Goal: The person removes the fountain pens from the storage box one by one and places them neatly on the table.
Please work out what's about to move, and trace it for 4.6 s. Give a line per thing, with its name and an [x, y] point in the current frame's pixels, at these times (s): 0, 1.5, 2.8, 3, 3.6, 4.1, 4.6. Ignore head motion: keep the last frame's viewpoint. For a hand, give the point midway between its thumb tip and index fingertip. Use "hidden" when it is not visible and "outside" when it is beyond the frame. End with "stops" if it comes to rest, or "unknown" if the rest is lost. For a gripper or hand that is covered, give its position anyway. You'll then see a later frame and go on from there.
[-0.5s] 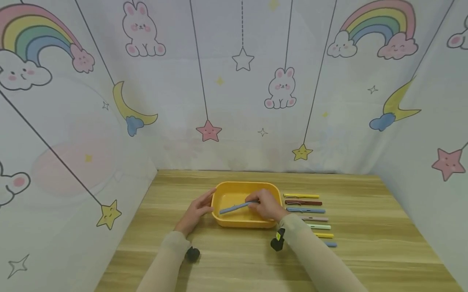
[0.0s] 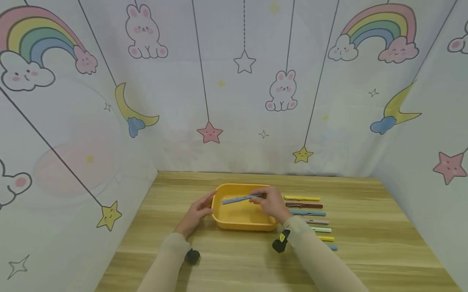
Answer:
blue fountain pen: [242, 199] [268, 195] [306, 233] [308, 240] [313, 252] [315, 259] [316, 259]
right hand: [246, 197] [277, 193] [314, 230] [316, 235] [319, 249] [321, 256] [320, 260]

